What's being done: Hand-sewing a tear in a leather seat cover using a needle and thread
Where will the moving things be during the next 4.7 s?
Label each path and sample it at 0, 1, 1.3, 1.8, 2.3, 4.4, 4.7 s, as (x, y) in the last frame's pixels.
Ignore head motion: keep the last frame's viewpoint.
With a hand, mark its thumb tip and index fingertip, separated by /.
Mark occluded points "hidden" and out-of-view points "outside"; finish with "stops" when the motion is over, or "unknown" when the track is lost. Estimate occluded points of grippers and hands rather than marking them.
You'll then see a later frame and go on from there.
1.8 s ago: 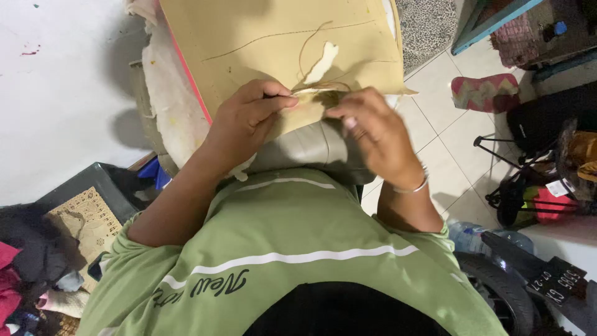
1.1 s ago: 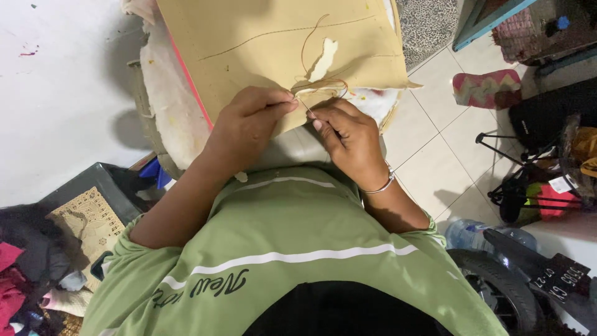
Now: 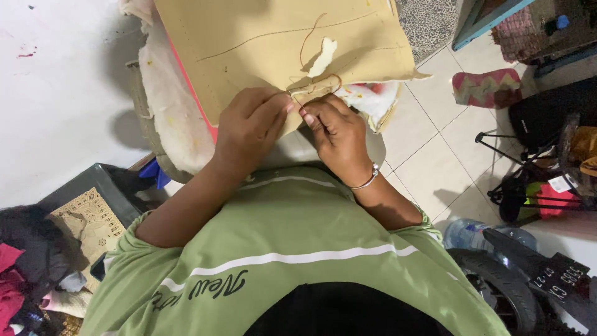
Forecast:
needle with brown thread: (298, 104) (291, 95) (294, 99) (286, 103) (276, 85) hidden (334, 63)
left hand: (290, 105)/(289, 98) (296, 111)/(298, 107) (290, 112)/(295, 108) (273, 97)/(278, 103) (279, 102)/(282, 101) (283, 103)/(286, 99) (282, 106)/(283, 102)
right hand: (308, 112)/(304, 115) (305, 115)/(303, 116) (335, 131)/(330, 127) (281, 88)/(292, 94) (273, 77)/(279, 82) unknown

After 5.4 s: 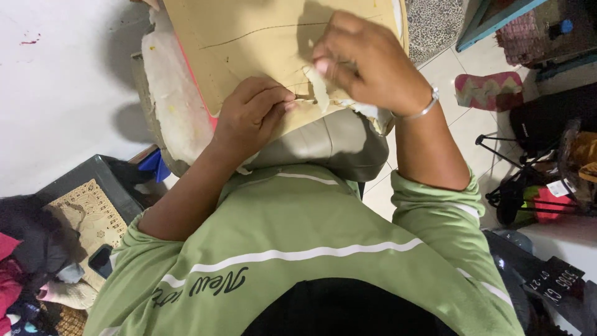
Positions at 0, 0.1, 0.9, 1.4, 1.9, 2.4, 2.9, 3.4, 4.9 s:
needle with brown thread: (315, 63) (317, 68) (332, 105) (302, 105) (297, 101) stops
left hand: (289, 100)/(290, 97) (289, 99)/(289, 95) (278, 92)/(278, 88) (276, 89)/(278, 85) (279, 92)/(278, 89) (279, 87)/(275, 86) (281, 88)/(277, 87) (281, 85)/(278, 90) (279, 87)/(278, 96)
right hand: (314, 67)/(310, 59) (306, 101)/(302, 79) (342, 111)/(331, 97) (313, 119)/(306, 111) (306, 113)/(300, 111) (309, 113)/(305, 114) (306, 113)/(301, 115) stops

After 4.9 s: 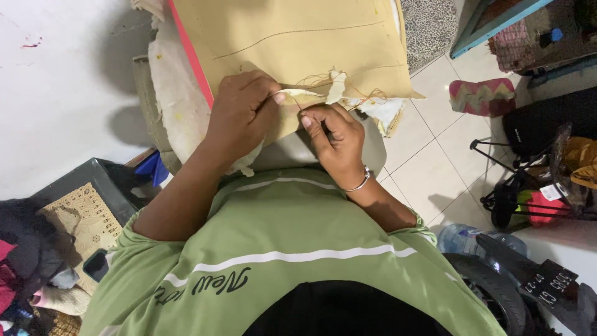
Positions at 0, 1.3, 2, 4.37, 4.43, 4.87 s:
needle with brown thread: (298, 105) (299, 106) (294, 105) hidden (352, 69) hidden
white foam scrap: (337, 87) (337, 87) (337, 87) (337, 87) (337, 87) (307, 111)
left hand: (281, 91)/(280, 100) (281, 91)/(281, 100) (288, 95)/(286, 101) (278, 108)/(279, 99) stops

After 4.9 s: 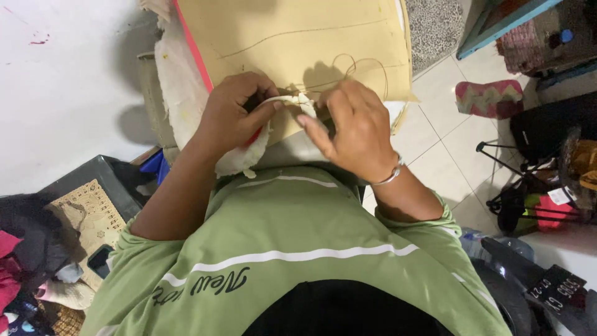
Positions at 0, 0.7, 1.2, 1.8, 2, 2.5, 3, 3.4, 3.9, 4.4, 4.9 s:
needle with brown thread: hidden hidden (324, 68) (320, 80) (319, 84) (315, 95) (297, 109) (294, 108) stops
white foam scrap: (308, 107) (298, 158) stops
left hand: (279, 102)/(275, 95) (278, 97)/(274, 92) (278, 95)/(274, 92) (272, 90)/(272, 84) (280, 112)/(278, 98) (277, 103)/(276, 97) (274, 99)/(276, 94) (273, 97)/(275, 92) (272, 99)/(270, 87) (277, 98)/(268, 85) (279, 108)/(269, 86)
right hand: (301, 116)/(320, 103) (333, 107)/(328, 89) (326, 58)/(332, 66) (296, 98)/(299, 91) (294, 95)/(298, 83) (323, 98)/(319, 84) (312, 121)/(305, 114) (305, 119)/(301, 116) (302, 115)/(299, 115) stops

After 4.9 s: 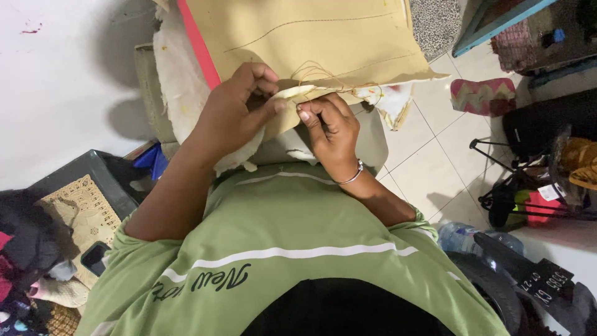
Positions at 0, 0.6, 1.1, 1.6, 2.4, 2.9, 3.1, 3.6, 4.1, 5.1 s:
left hand: (282, 105)/(273, 82) (278, 93)/(279, 91) (279, 87)/(281, 92) (280, 85)/(281, 91) (282, 82)/(282, 89) (282, 85)/(282, 92) (280, 84)/(281, 92) (277, 90)/(280, 92) (277, 85)/(279, 85) (280, 83)/(282, 87)
right hand: (304, 108)/(301, 110) (307, 116)/(306, 112) (312, 115)/(307, 111) (310, 109)/(307, 105) (314, 118)/(310, 114) (309, 113)/(305, 108) (309, 111)/(306, 109) (303, 109)/(302, 106) (308, 116)/(308, 114) (308, 112)/(307, 112)

